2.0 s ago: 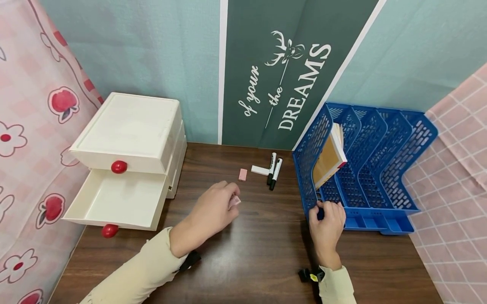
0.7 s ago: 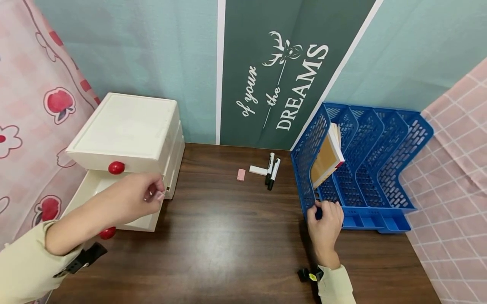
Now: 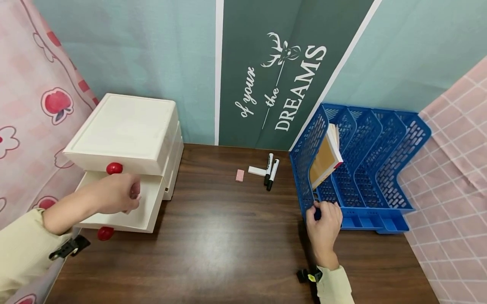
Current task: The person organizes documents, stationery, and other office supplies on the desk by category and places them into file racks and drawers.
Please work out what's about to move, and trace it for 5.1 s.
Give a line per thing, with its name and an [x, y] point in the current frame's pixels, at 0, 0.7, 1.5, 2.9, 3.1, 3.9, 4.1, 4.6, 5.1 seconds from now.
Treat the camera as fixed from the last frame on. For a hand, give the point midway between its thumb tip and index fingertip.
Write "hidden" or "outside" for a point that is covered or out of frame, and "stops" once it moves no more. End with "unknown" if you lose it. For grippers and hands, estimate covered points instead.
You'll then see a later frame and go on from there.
pink eraser: [136, 198] hidden hidden hidden hidden [145, 220] stops
left hand: [137, 203] [140, 215] [147, 219] unknown

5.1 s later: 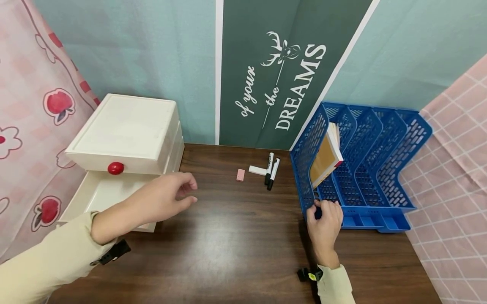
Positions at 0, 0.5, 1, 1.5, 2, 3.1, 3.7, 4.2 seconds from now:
left hand: [197, 199] [216, 206] [238, 205] [243, 182] [248, 176] [248, 177] [255, 180] [253, 184]

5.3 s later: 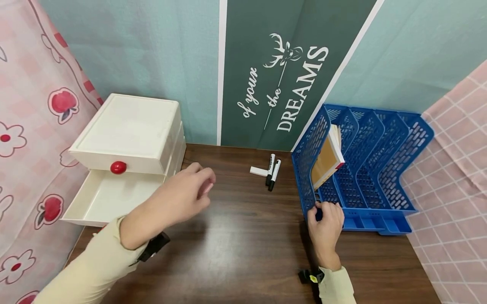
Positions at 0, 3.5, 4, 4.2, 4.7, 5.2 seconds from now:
pink eraser: [207, 187] hidden hidden hidden [142, 218] [142, 218]

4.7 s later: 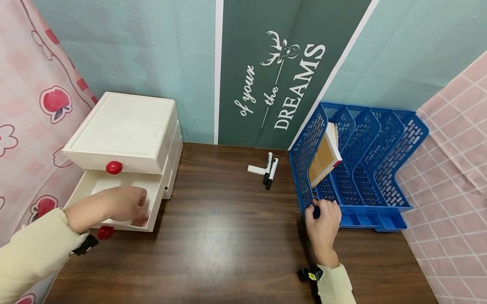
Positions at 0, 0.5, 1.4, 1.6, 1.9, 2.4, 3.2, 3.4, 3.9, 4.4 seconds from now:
white rectangular eraser: [256, 170] [256, 170] [256, 170] [256, 170] [256, 170] [256, 170] [261, 170] [262, 173] [261, 182] [259, 192]
left hand: [144, 213] [160, 203] [231, 202] [238, 192] [248, 182] [260, 176] [265, 181] [265, 178] [264, 181] [264, 194]

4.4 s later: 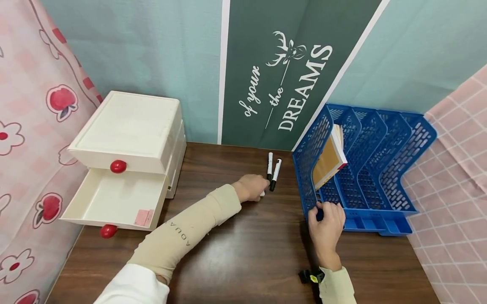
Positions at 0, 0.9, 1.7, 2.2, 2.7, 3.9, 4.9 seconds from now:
white rectangular eraser: [263, 193] [273, 225] [228, 219] [193, 217] [158, 211] [141, 206] hidden
left hand: [267, 195] [276, 227] [227, 221] [193, 221] [159, 218] [126, 214] [137, 221]

